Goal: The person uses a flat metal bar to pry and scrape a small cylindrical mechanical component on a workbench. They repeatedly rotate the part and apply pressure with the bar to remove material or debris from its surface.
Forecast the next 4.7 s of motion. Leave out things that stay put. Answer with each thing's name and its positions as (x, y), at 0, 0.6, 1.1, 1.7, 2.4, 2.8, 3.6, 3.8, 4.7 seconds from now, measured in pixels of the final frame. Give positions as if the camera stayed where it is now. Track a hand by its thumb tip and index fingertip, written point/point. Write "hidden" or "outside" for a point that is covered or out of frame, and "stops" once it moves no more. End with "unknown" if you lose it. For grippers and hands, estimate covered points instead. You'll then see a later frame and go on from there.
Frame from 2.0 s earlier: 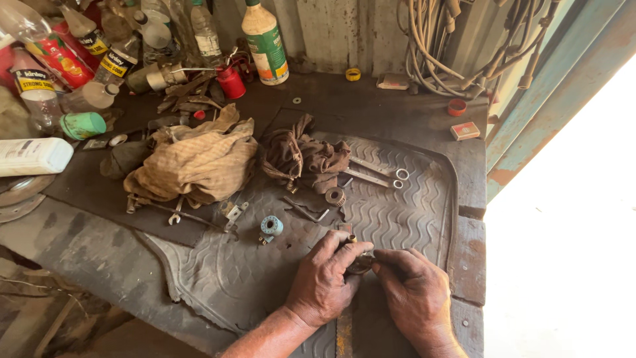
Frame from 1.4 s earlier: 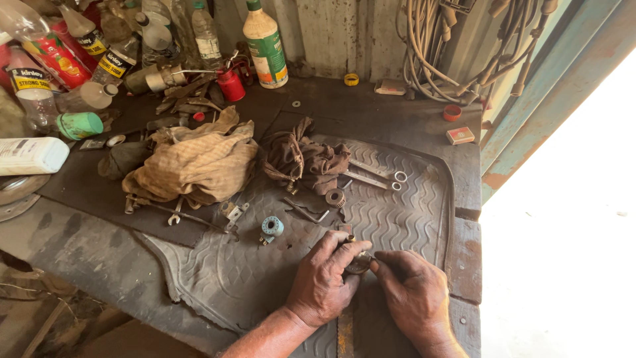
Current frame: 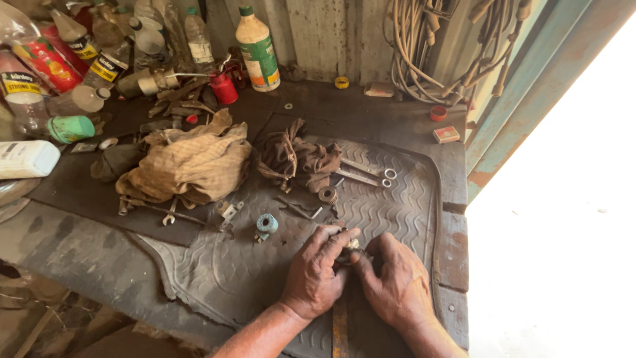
round brass and metal mechanical component: (349, 252) (350, 250) (352, 249) (354, 254) (352, 245) (334, 215) (350, 228) (349, 226) (327, 208)
flat rusty metal bar with red paint: (340, 323) (340, 323) (340, 323) (340, 323) (340, 323) (340, 323) (340, 323) (340, 323) (332, 256)
left hand: (350, 262)/(356, 230) (342, 256)/(351, 226) (343, 263)/(353, 229) (345, 271)/(356, 234) (348, 263)/(358, 232) (334, 217)/(332, 197) (350, 220)/(347, 222) (352, 203)/(347, 217) (328, 202)/(334, 192)
right hand: (358, 257)/(376, 257) (352, 244)/(369, 258) (357, 251)/(372, 258) (359, 265)/(376, 273) (368, 245)/(382, 245) (342, 221)/(359, 221) (369, 231)/(368, 222) (371, 216)/(378, 218) (353, 263)/(380, 249)

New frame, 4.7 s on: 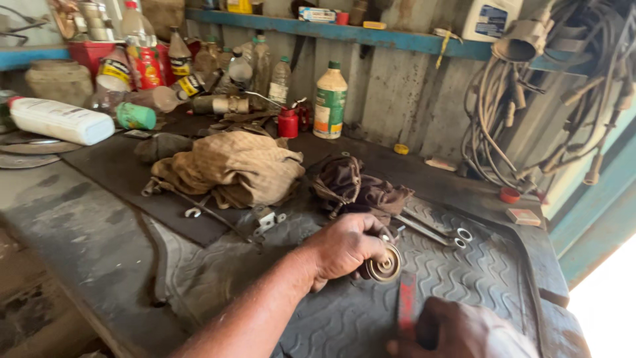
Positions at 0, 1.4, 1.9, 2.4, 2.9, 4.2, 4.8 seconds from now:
round brass and metal mechanical component: (382, 262) (391, 273) (387, 272) (387, 272) (387, 271) (389, 269) (394, 270)
flat rusty metal bar with red paint: (405, 308) (469, 314) (465, 353) (459, 353) (423, 357) (498, 289) (428, 346)
left hand: (386, 253)/(392, 245) (395, 251)/(398, 259) (397, 248)/(395, 260) (399, 248)/(396, 259) (399, 247)/(391, 262) (393, 251)/(405, 251) (400, 255)/(413, 259)
right hand: (398, 352)/(434, 344) (432, 288)/(439, 281) (424, 303)/(419, 281) (427, 302)/(423, 287) (415, 292)/(413, 277) (434, 280)/(441, 268) (416, 291)/(419, 281)

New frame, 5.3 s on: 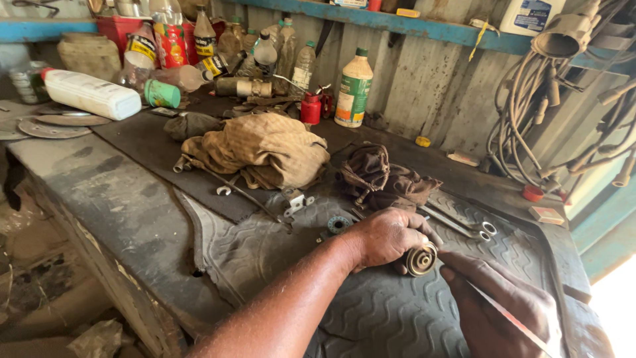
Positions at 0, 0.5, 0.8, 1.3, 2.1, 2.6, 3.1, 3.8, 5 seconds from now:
flat rusty metal bar with red paint: (509, 316) (528, 294) (546, 287) (548, 277) (529, 288) (518, 294) (511, 282) (526, 287) (538, 267)
left hand: (426, 244)/(436, 249) (426, 238)/(424, 237) (433, 242)/(444, 236) (424, 239)/(427, 249) (426, 239)/(427, 250) (427, 238)/(427, 251) (428, 240)/(426, 250) stops
right hand: (441, 275)/(445, 260) (453, 268)/(458, 253) (461, 265)/(468, 253) (461, 263)/(464, 252) (448, 267)/(450, 255) (448, 273)/(453, 262) (452, 269)/(457, 261) (449, 268)/(454, 264) (445, 272)/(450, 263)

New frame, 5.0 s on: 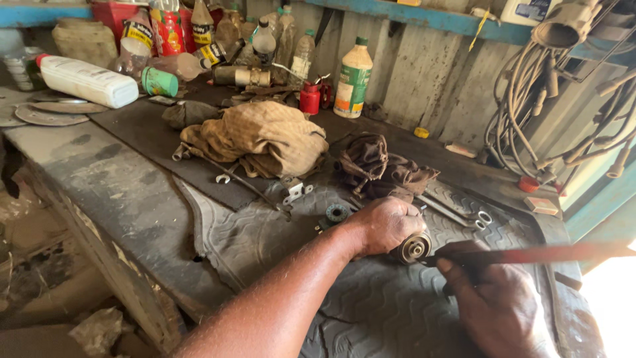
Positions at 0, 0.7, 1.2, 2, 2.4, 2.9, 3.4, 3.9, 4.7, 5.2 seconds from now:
flat rusty metal bar with red paint: (532, 255) (504, 282) (522, 255) (523, 262) (545, 237) (549, 268) (553, 265) (553, 244) (540, 276) (546, 281)
left hand: (424, 229)/(419, 238) (437, 226)/(424, 229) (434, 221)/(423, 234) (427, 221)/(420, 235) (423, 222)/(422, 232) (427, 225)/(415, 228) (419, 219)/(420, 224) (421, 226)/(419, 229) (428, 224)/(416, 236) (427, 227)/(421, 234)
right hand: (441, 260)/(446, 252) (437, 269)/(439, 252) (439, 261)/(443, 245) (433, 257)/(439, 234) (455, 254)/(469, 245) (457, 244)/(461, 231) (463, 241)/(460, 231) (456, 245)/(455, 245) (452, 248)/(449, 233) (449, 257)/(451, 243)

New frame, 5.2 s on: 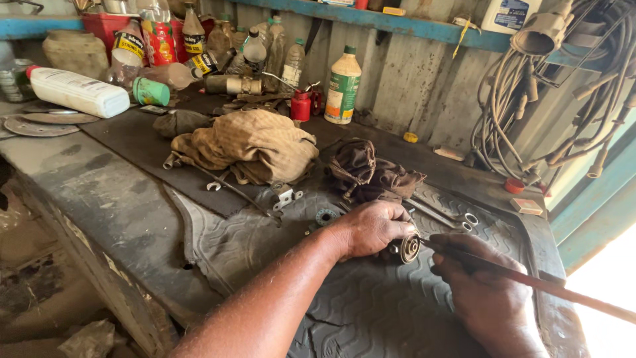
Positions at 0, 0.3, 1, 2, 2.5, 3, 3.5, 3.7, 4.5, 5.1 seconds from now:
flat rusty metal bar with red paint: (529, 280) (531, 308) (482, 305) (507, 279) (473, 267) (530, 275) (526, 266) (505, 266) (498, 279) (484, 282)
left hand: (415, 230)/(409, 238) (416, 232)/(407, 243) (425, 229)/(404, 237) (423, 227)/(406, 244) (428, 228)/(409, 229) (428, 229)/(411, 232) (424, 227)/(410, 236) stops
right hand: (437, 259)/(438, 245) (435, 269)/(428, 256) (425, 267)/(424, 252) (433, 254)/(438, 247) (429, 244)/(434, 237) (434, 258)/(440, 247) (439, 260)/(445, 252) (442, 260)/(444, 252) (434, 274)/(432, 262) (427, 266)/(431, 258)

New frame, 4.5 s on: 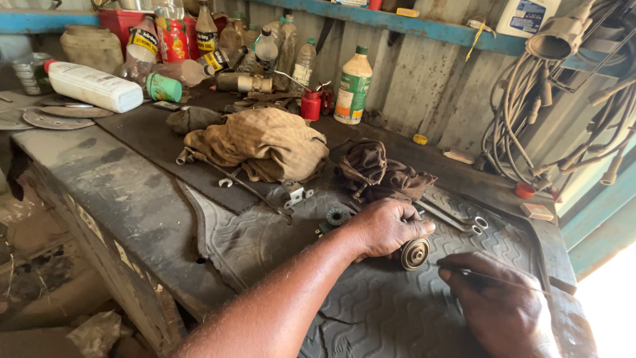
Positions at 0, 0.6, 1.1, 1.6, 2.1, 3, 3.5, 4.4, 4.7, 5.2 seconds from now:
flat rusty metal bar with red paint: (507, 283) (494, 287) (530, 272) (549, 238) (496, 203) hidden hidden (540, 312) (548, 312) (546, 308)
right hand: (442, 277)/(441, 265) (436, 269)/(440, 261) (443, 270)/(446, 263) (493, 267)/(533, 251) (494, 238)/(506, 225) (432, 290)/(441, 285) (441, 256)/(458, 247) (437, 249)/(443, 244) (438, 249)/(444, 249) (433, 247)/(438, 246)

